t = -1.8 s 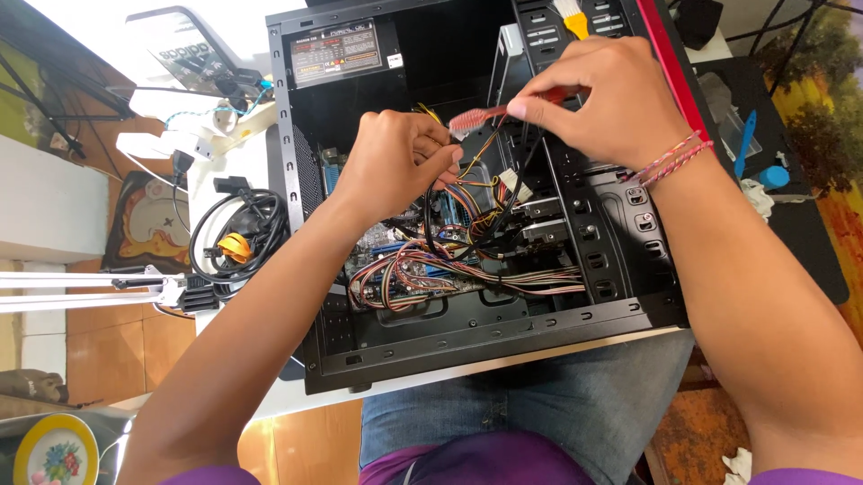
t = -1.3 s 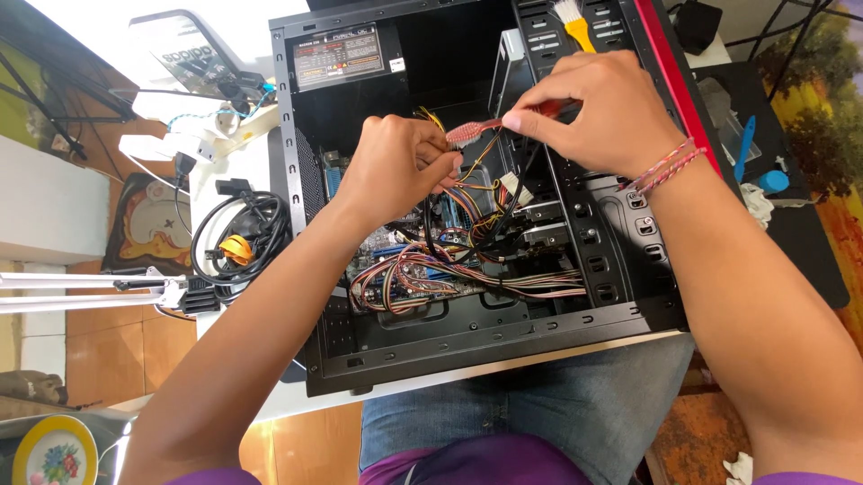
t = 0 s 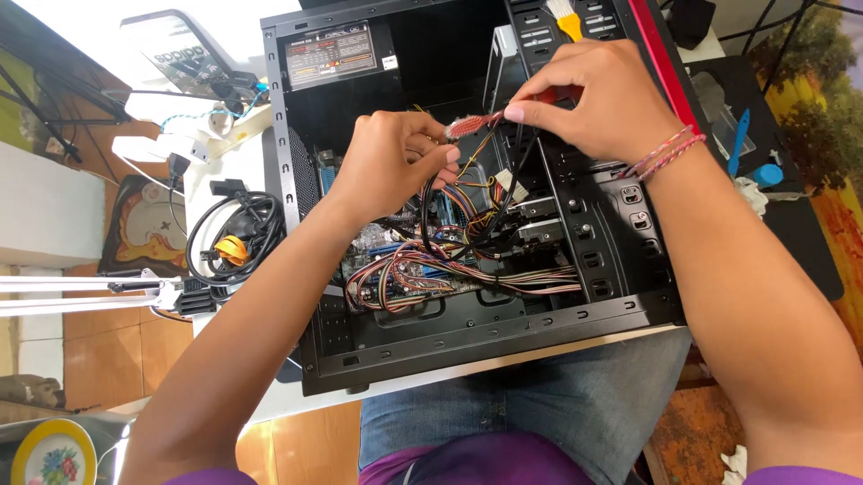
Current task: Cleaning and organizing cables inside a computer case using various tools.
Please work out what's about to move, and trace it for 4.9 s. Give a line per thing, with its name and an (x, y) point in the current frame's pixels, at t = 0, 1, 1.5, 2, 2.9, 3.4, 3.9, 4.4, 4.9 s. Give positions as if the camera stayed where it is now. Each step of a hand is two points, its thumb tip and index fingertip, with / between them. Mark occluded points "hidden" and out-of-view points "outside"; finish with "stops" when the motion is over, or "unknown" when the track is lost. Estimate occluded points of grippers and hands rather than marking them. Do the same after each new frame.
red toothbrush: (518, 109) (529, 104) (530, 99) (514, 115) (528, 113) (529, 114) (536, 110) (524, 125) (538, 112)
left hand: (454, 148)/(448, 143) (462, 149)/(460, 137) (462, 150)/(456, 136) (464, 156)/(458, 138) (468, 159)/(460, 142) (467, 164)/(465, 143) (467, 170)/(467, 152) stops
right hand: (512, 117)/(520, 103) (525, 120)/(531, 100) (530, 108)/(543, 93) (511, 130)/(514, 114) (526, 128)/(531, 107) (525, 130)/(530, 106) (534, 126)/(541, 101) (523, 144)/(523, 118) (534, 128)/(540, 105)

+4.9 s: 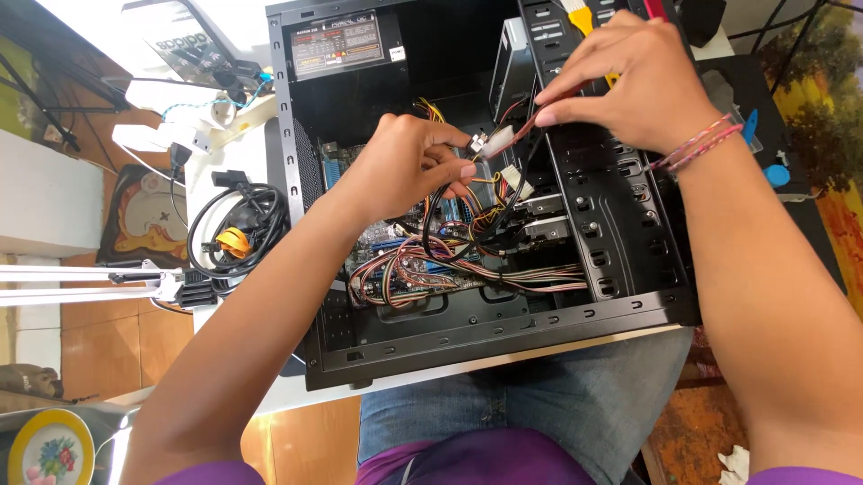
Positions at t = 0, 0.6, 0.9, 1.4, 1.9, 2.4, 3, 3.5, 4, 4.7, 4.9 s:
red toothbrush: (546, 109) (546, 97) (543, 100) (531, 114) (527, 106) (534, 101) (534, 99) (549, 71) (541, 88) (546, 74) (552, 45)
black cable with white connector: (429, 214) (429, 211) (428, 210) (426, 213) (421, 213) (423, 212) (421, 211) (422, 208) (417, 206) stops
left hand: (474, 167)/(470, 148) (472, 164)/(464, 149) (471, 161)/(459, 149) (467, 162)/(457, 157) (462, 157)/(453, 152) (461, 155)/(451, 155) (464, 155)/(452, 150) (463, 152)/(449, 145) (457, 137)/(450, 141) (457, 134)/(455, 127) (454, 129)/(456, 130)
right hand: (542, 126)/(549, 102) (547, 103)/(554, 85) (540, 107)/(548, 91) (524, 129)/(532, 110) (518, 117)/(533, 108) (526, 112)/(543, 102) (526, 106)/(539, 95) (543, 79)/(563, 72) (534, 95)/(545, 84) (541, 83)/(552, 73) (554, 56)/(563, 51)

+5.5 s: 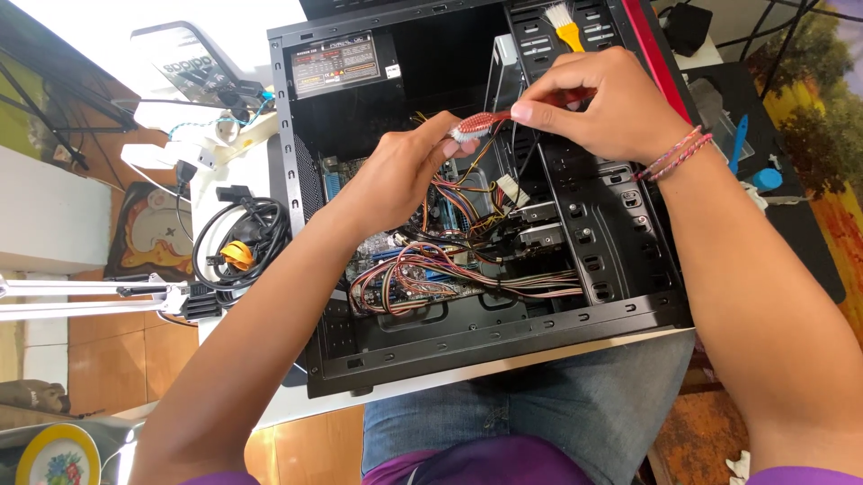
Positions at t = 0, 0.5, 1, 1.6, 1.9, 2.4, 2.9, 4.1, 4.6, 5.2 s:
red toothbrush: (523, 110) (531, 110) (533, 105) (531, 110) (535, 115) (532, 118) (523, 124) (521, 111) (515, 129) (521, 120)
black cable with white connector: (411, 226) (418, 234) (430, 191) (440, 183) (441, 183) (443, 184) (442, 187) (450, 153) stops
left hand: (457, 140)/(455, 140) (460, 149)/(460, 154) (456, 149)/(459, 171) (457, 148)/(470, 176) (459, 151)/(471, 176) (457, 155)/(470, 177) (461, 158)/(467, 181) (453, 156)/(465, 159) (455, 151)/(459, 176) (453, 147)/(481, 135)
right hand: (519, 121)/(525, 114) (529, 122)/(533, 111) (531, 118)/(544, 107) (529, 120)/(541, 103) (530, 126)/(540, 105) (526, 131)/(535, 111) (519, 141)/(527, 121) (518, 119)/(534, 106) (506, 143)/(520, 122) (513, 137)/(527, 117)

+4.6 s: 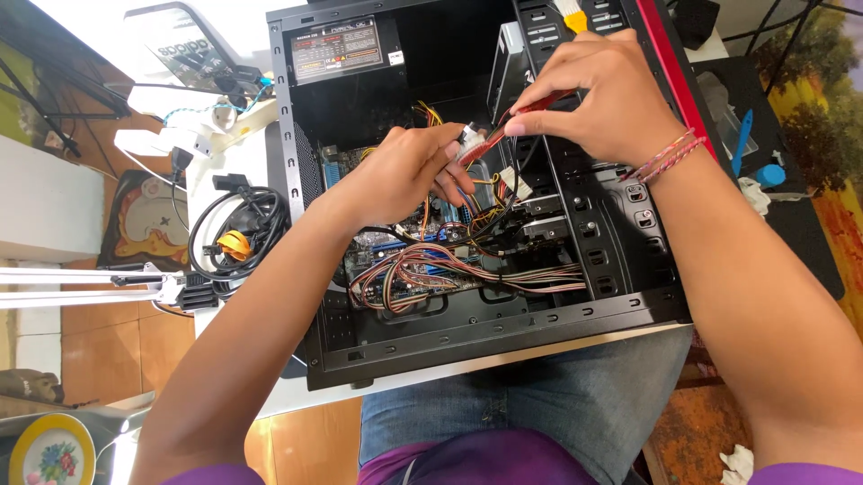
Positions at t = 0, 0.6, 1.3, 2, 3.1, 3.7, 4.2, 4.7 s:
red toothbrush: (519, 119) (526, 109) (549, 87) (557, 64) (516, 49) stops
small yellow brush: (576, 22) (576, 22) (576, 22) (576, 22) (541, 57) (504, 96) (525, 72) (534, 69)
black cable with white connector: (454, 148) (457, 144) (458, 136) (451, 138) (443, 134) stops
left hand: (458, 141)/(461, 166) (456, 137)/(484, 124) (448, 137)/(477, 108) (460, 145)/(470, 135) (453, 145)/(454, 127) stops
right hand: (510, 133)/(524, 112) (517, 126)/(532, 107) (554, 93)/(565, 74) (555, 72)/(569, 67) (538, 53)/(555, 52) (510, 92)/(504, 92) (523, 64)/(520, 62) (542, 55)/(537, 64)

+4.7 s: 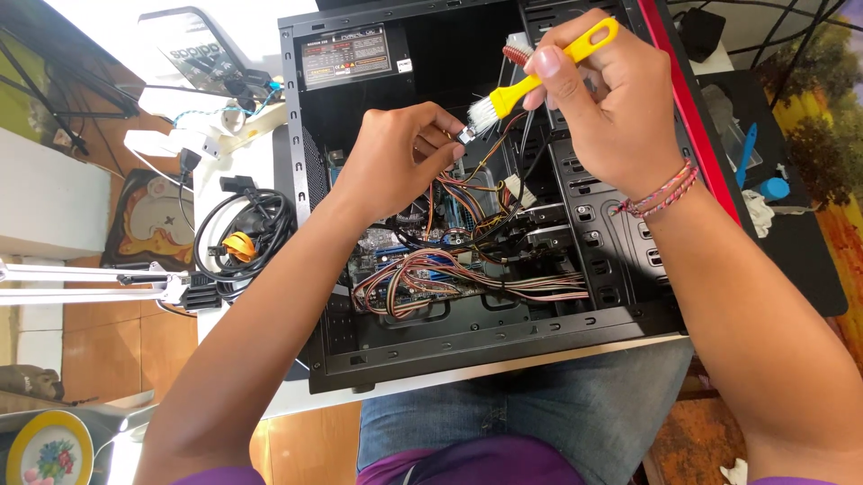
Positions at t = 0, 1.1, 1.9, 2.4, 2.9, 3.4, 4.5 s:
small yellow brush: (539, 77) (526, 93) (546, 72) (529, 92) (515, 105) (542, 86) (509, 132)
black cable with white connector: (449, 136) (456, 147) (455, 138) (450, 139) (451, 155) (453, 143) (450, 146)
right hand: (548, 64)/(543, 72) (527, 68)/(525, 79) (553, 44)/(545, 66) (524, 72)/(521, 79) (514, 91)/(515, 97) (542, 66)/(533, 81) (502, 124)/(512, 130)

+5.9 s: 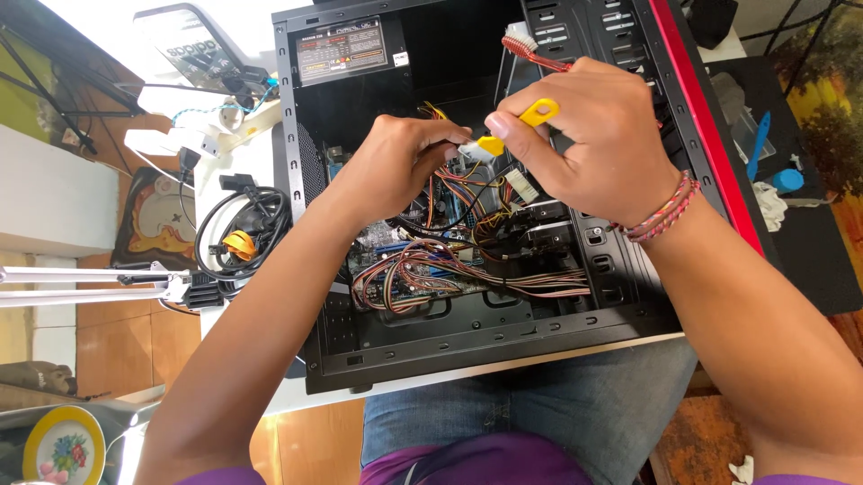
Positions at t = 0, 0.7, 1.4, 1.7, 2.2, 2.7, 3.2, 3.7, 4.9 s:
small yellow brush: (510, 131) (518, 116) (578, 41) (620, 38) (588, 48) (588, 64) (588, 64) (588, 64) hidden
black cable with white connector: (453, 148) (455, 149) (455, 146) (453, 142) (450, 140) (466, 119) (449, 62) (450, 110) (482, 140)
left hand: (453, 150)/(468, 134) (457, 153)/(466, 139) (458, 152)/(465, 138) (458, 152)/(465, 139) (458, 140)/(473, 120) (442, 143)/(449, 115) (432, 98)/(420, 127) (436, 99)/(440, 133) (444, 206)/(453, 222)
right hand: (492, 120)/(505, 125) (512, 103)/(511, 106) (584, 9)/(566, 29) (606, 45)/(599, 33) (549, 61)/(551, 64) (503, 111)/(504, 96) (542, 77)/(550, 54) (459, 189)/(456, 156) (493, 95)/(490, 69)

